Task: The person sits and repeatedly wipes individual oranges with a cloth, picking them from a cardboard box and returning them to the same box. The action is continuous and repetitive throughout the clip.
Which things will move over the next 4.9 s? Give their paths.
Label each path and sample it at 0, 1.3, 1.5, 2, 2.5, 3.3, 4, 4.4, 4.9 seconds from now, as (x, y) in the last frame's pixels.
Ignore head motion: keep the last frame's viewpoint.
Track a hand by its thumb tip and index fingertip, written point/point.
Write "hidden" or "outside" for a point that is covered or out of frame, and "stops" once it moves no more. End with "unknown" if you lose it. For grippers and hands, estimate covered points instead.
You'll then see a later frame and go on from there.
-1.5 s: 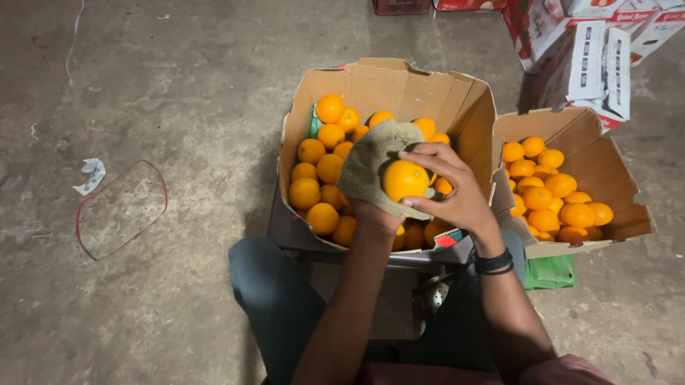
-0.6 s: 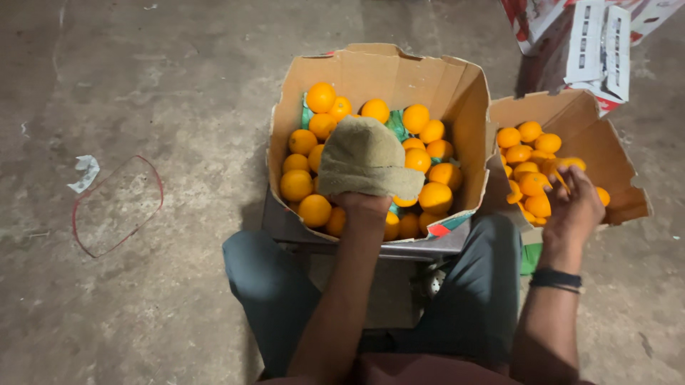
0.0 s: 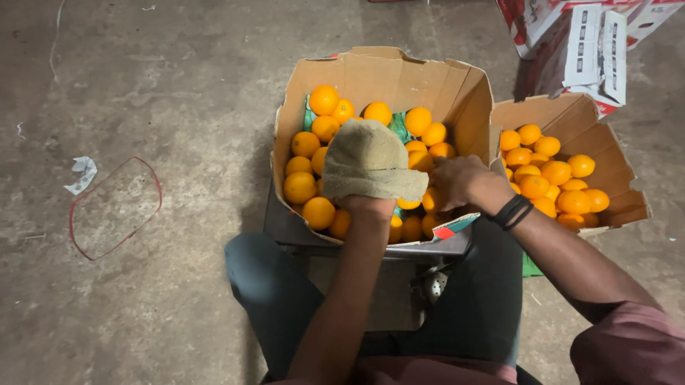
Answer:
olive-beige wiping cloth: (367, 163) (370, 182) (368, 178) (363, 186) (363, 185) (362, 193) (362, 193) (364, 189) (362, 185)
orange: (435, 199) (392, 169) (393, 164) (380, 170) (382, 172) (378, 179) (379, 188) (378, 173) (382, 171)
left hand: (333, 161)/(352, 138) (402, 159)/(405, 152) (346, 160)/(370, 140) (343, 161)/(371, 144) (344, 163)/(375, 145) (338, 167)/(380, 147) (347, 170)/(388, 155) (336, 174)/(363, 148) (341, 162)/(366, 144)
right hand: (439, 214)/(433, 189) (402, 166)/(401, 137) (391, 190)/(385, 146) (392, 176)/(392, 142) (392, 168)/(391, 146) (385, 194)/(385, 163) (388, 192)/(388, 175) (382, 191)/(390, 156) (385, 186)/(386, 151)

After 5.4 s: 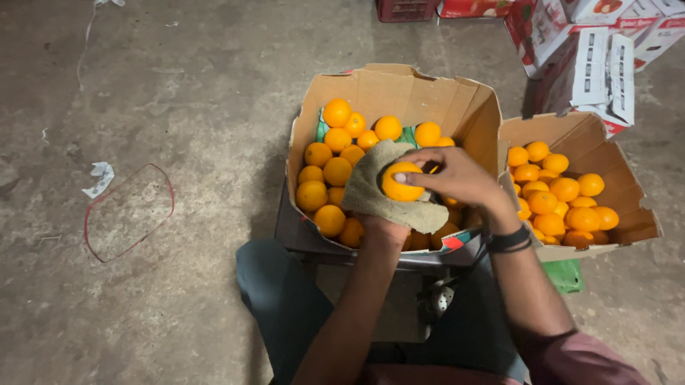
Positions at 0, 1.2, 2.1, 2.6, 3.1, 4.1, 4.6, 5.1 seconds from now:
orange: (402, 182) (381, 173) (403, 183) (401, 172) (404, 174) (395, 169) (397, 171) (399, 172)
left hand: (364, 169)/(394, 150) (350, 167)/(374, 147) (367, 173)/(399, 157) (367, 163)/(392, 148) (365, 161)/(392, 147) (357, 164)/(384, 147) (368, 162)/(396, 147) (360, 169)/(390, 150)
right hand: (402, 181)/(401, 166) (388, 176)/(389, 155) (402, 197)/(398, 165) (403, 188)/(404, 152) (405, 190)/(410, 159) (401, 169)/(407, 155) (393, 169)/(400, 150) (399, 166)/(424, 176)

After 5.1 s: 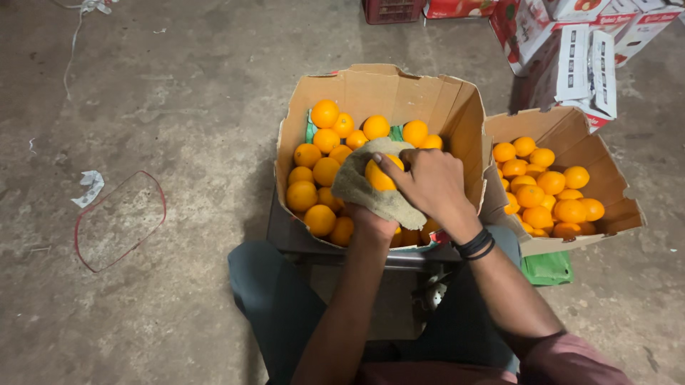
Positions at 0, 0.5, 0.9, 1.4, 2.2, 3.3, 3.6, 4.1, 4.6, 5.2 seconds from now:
orange: (384, 172) (384, 178) (379, 174) (375, 177) (379, 178) (383, 181) (375, 167) (382, 179) (403, 190) (570, 160)
right hand: (383, 166)/(408, 175) (378, 174)/(390, 162) (377, 194)/(383, 155) (383, 176)/(389, 162) (376, 192)/(375, 159) (378, 181)/(383, 169) (374, 181)/(383, 147) (386, 162)/(382, 159) (400, 197)/(388, 172) (598, 152)/(583, 149)

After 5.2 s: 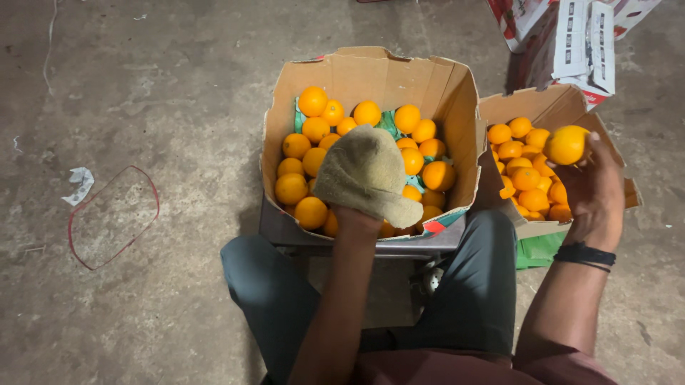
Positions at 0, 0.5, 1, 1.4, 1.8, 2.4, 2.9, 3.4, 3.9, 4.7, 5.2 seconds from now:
olive-beige wiping cloth: (364, 174) (308, 174) (305, 185) (307, 181) (321, 186) (333, 185) (342, 190) (345, 187) (343, 192) stops
orange: (409, 161) (409, 161) (403, 167) (383, 160) (340, 174) (350, 172) (355, 176) (358, 174) (354, 178) (358, 181) (363, 181)
left hand: (333, 161)/(358, 143) (275, 173)/(295, 150) (269, 180)/(290, 156) (270, 178)/(289, 154) (294, 169)/(322, 148) (310, 166)/(346, 146) (318, 166)/(352, 144) (322, 165)/(352, 145) (322, 159)/(369, 148) (324, 172)/(354, 152) (326, 175)/(353, 156)
right hand: (596, 137)/(581, 134) (496, 106)/(487, 91) (410, 179)/(395, 160) (391, 176)/(376, 148) (349, 198)/(335, 160) (364, 191)/(362, 157) (379, 181)/(370, 158) (374, 172)/(388, 180) (359, 171)/(366, 167) (359, 186)/(371, 171) (363, 195)/(366, 163)

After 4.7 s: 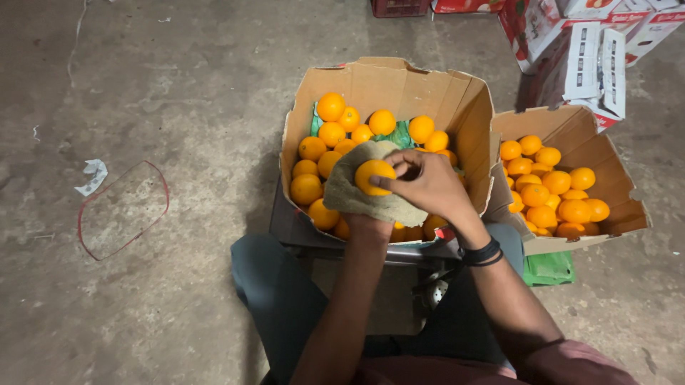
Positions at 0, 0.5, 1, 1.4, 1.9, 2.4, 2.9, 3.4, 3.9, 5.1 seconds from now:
right hand: (377, 183)/(388, 170) (382, 191)/(385, 161) (389, 162)/(398, 148) (380, 184)/(368, 172) (379, 193)/(377, 161) (384, 189)/(384, 156) (391, 175)/(391, 164) (388, 180)/(380, 173) (384, 183)/(375, 167) (387, 179)/(388, 155)

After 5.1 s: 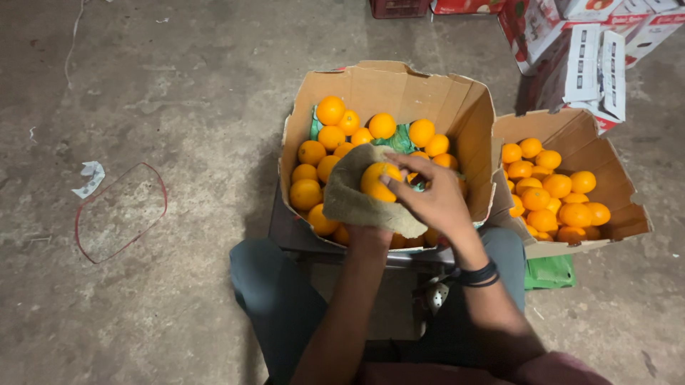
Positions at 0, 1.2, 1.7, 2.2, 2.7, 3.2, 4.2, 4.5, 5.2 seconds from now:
orange: (381, 182) (381, 177) (380, 180) (377, 190) (374, 183) (376, 178) (384, 187) (385, 166) (384, 177)
left hand: (341, 179)/(369, 160) (339, 173)/(361, 154) (340, 177)/(363, 159) (347, 176)/(366, 160) (345, 172)/(371, 157) (345, 173)/(373, 156) (341, 174)/(370, 157) (332, 173)/(359, 148) (339, 173)/(363, 152)
right hand: (387, 184)/(389, 159) (383, 191)/(386, 157) (391, 169)/(396, 157) (385, 172)/(391, 174) (387, 169)/(403, 182) (382, 168)/(396, 178) (382, 208)/(381, 167) (376, 191)/(384, 143) (383, 204)/(378, 165)

